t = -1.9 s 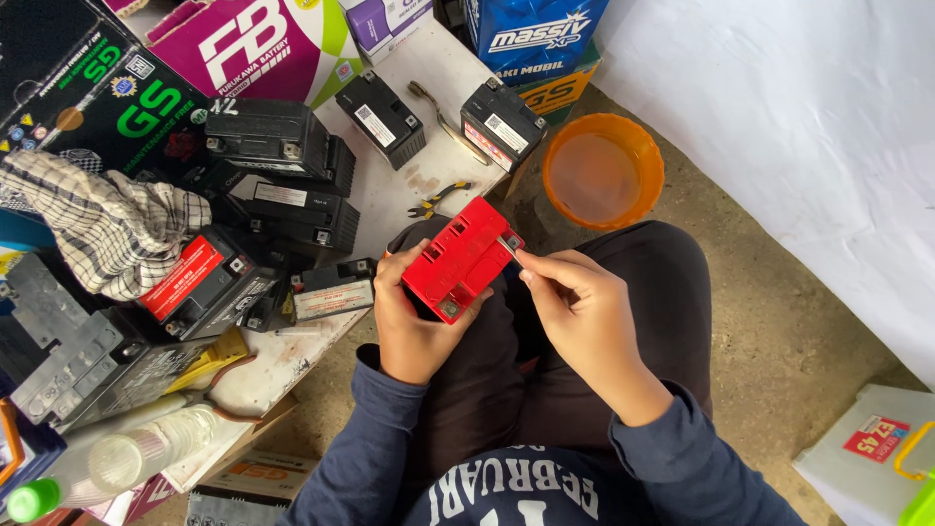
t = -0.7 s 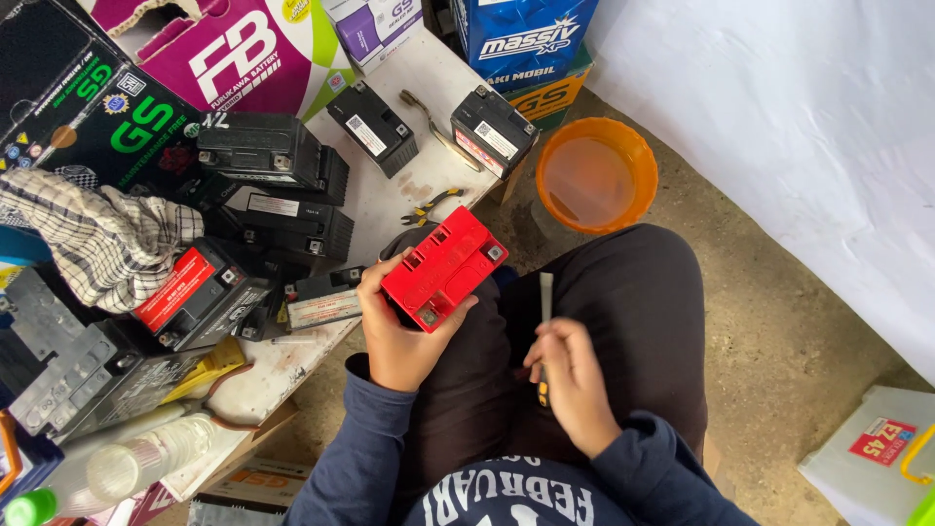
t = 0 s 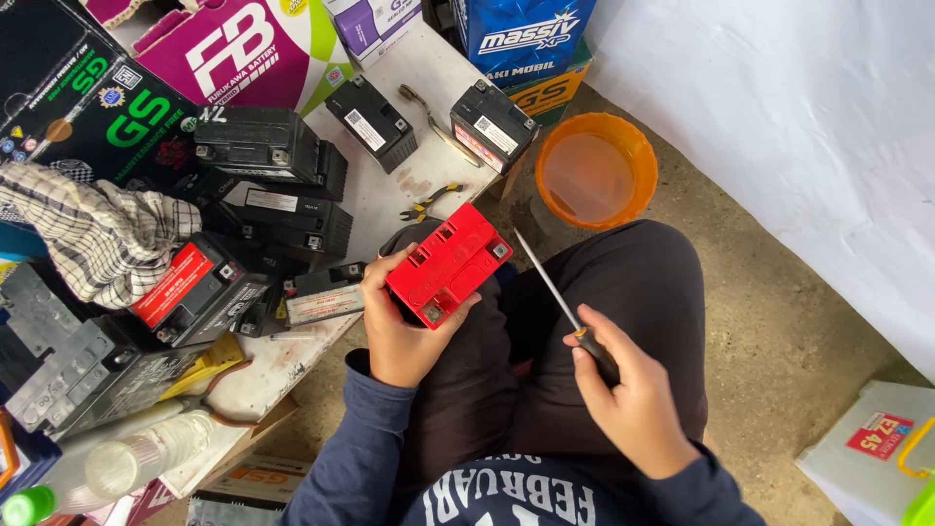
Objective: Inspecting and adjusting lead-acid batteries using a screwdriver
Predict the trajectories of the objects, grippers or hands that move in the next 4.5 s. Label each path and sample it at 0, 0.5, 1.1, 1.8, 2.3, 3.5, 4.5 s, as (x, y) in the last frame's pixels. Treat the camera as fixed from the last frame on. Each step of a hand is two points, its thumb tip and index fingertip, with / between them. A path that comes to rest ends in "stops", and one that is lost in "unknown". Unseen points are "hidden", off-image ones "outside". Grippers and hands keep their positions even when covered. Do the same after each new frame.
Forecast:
screwdriver with black and orange handle: (573, 320) (575, 302) (576, 298) (544, 305) (550, 300) (536, 310) (590, 311)
right hand: (578, 361)/(583, 313) (618, 348)/(593, 318) (624, 340)/(593, 311) (558, 347)/(550, 306) (568, 346)/(556, 305) (551, 333)/(532, 304) (598, 354)/(594, 307)

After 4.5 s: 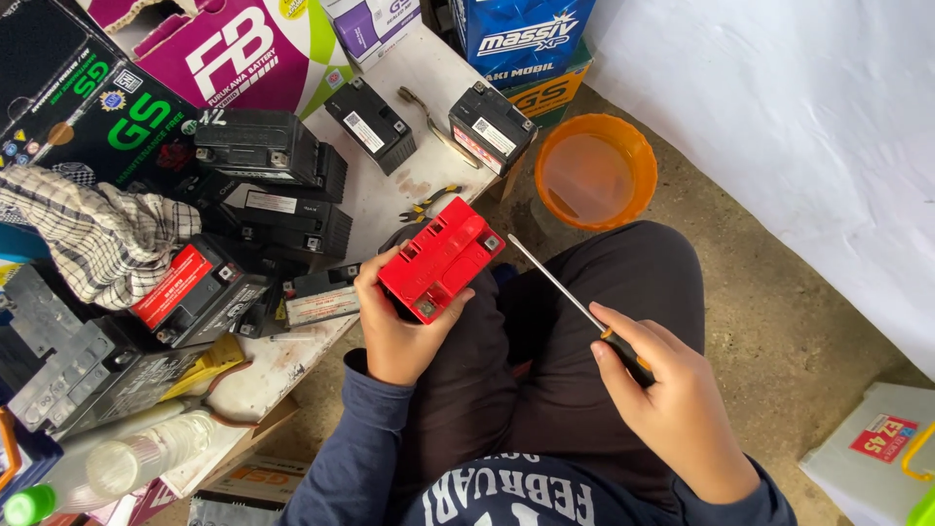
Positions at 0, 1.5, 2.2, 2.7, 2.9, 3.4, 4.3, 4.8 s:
screwdriver with black and orange handle: (587, 314) (539, 314) (539, 314) (547, 307) (536, 310) (533, 319) (538, 320) (530, 328)
right hand: (596, 356)/(591, 310) (554, 358)/(540, 316) (554, 357)/(543, 320) (580, 344)/(556, 311) (555, 352)/(542, 314) (556, 357)/(540, 322) (567, 360)/(543, 324) (544, 373)/(534, 331)

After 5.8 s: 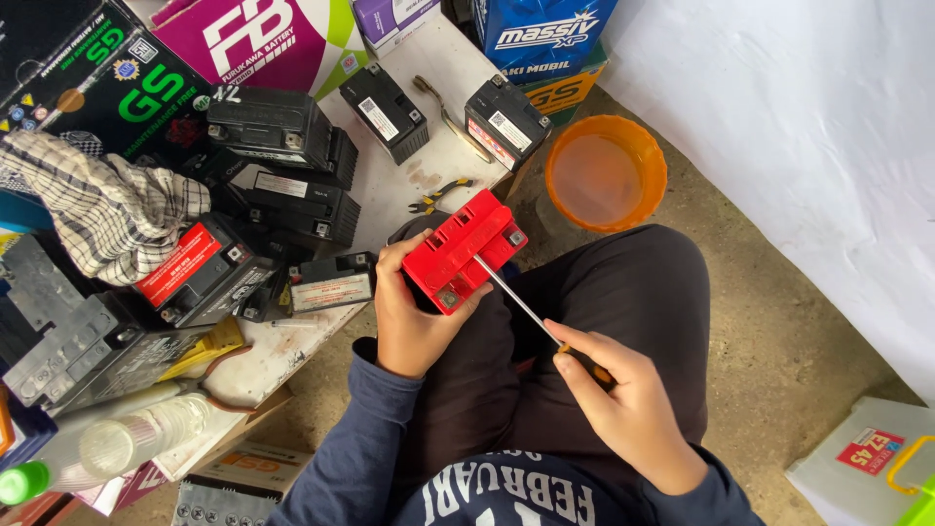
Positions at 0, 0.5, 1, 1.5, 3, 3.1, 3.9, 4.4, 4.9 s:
right hand: (559, 367)/(549, 328) (555, 368)/(540, 325) (554, 364)/(536, 326) (580, 381)/(559, 343) (582, 366)/(554, 330) (572, 368)/(550, 332) (583, 376)/(561, 341) (578, 379)/(559, 342) (575, 375)/(552, 342)

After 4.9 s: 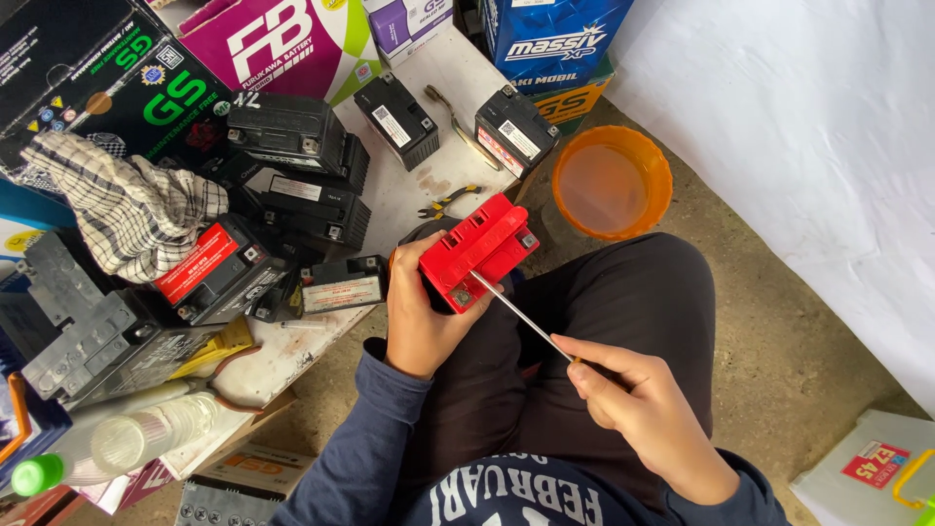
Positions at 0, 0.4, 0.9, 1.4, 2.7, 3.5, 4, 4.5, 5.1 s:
right hand: (578, 376)/(555, 343) (583, 382)/(563, 346) (586, 392)/(564, 356) (583, 395)/(564, 357) (577, 385)/(563, 346) (567, 368)/(541, 340) (559, 374)/(547, 337) (572, 361)/(540, 339) (587, 378)/(575, 342)

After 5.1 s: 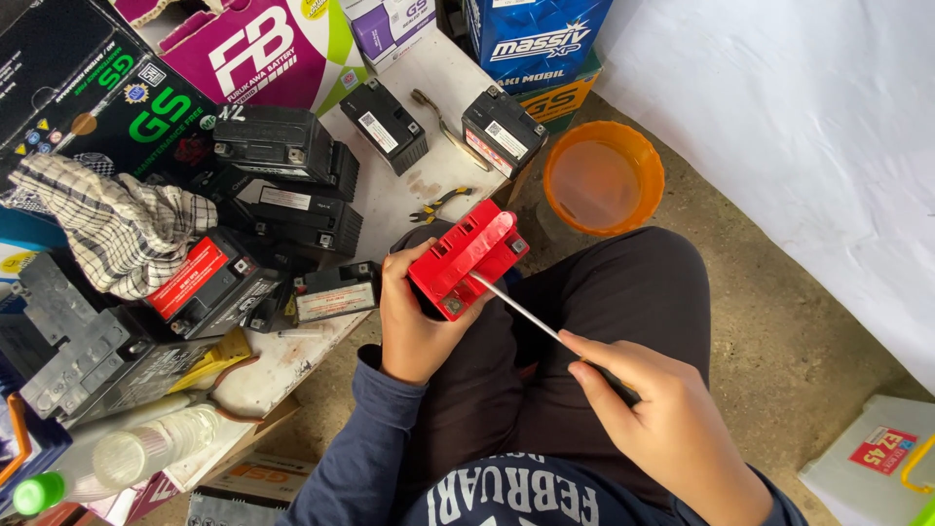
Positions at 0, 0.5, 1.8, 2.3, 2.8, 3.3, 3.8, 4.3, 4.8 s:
red-topped lead-acid battery: (466, 262) (465, 260) (469, 260) (471, 261) (469, 260) (467, 259) (467, 259) (497, 276) (466, 272)
screwdriver with black and orange handle: (555, 336) (535, 352) (551, 348) (552, 345) (544, 346) (531, 354) (535, 349) (521, 337) (570, 237)
left hand: (484, 292)/(425, 246) (483, 294)/(422, 245) (486, 295)/(426, 243) (488, 295)/(432, 242) (487, 296)/(426, 243) (486, 293)/(425, 241) (486, 293)/(422, 242) (495, 314)/(466, 261) (486, 305)/(418, 261)
right hand: (580, 378)/(567, 342) (564, 394)/(543, 358) (573, 386)/(550, 353) (563, 382)/(548, 346) (556, 383)/(541, 349) (556, 377)/(530, 352) (548, 379)/(528, 351) (528, 373)/(515, 338) (574, 276)/(564, 239)

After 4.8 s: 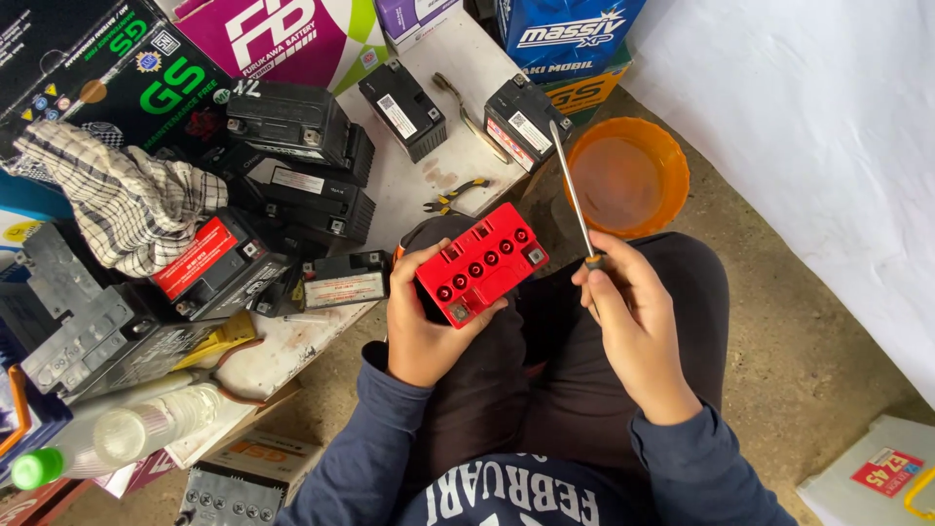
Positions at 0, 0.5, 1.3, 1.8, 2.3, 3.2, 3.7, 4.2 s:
red-topped lead-acid battery: (481, 266) (476, 251) (453, 235) (458, 248) (460, 256) (454, 269) (461, 355) (436, 272)
screwdriver with black and orange handle: (584, 232) (514, 145) (471, 80) (478, 100) (475, 107) (472, 114) stops
left hand: (499, 301)/(433, 252) (500, 290)/(429, 236) (480, 271)/(405, 218) (484, 285)/(407, 229) (485, 292)/(410, 235) (418, 292)/(404, 271) (387, 372)/(413, 355) (448, 312)/(384, 254)
right hand: (593, 276)/(585, 236) (511, 162)/(521, 124) (488, 79)/(478, 65) (499, 88)/(482, 78) (496, 75)/(491, 53) (492, 260)/(500, 258) (486, 262)/(494, 261) (482, 260)/(491, 259)

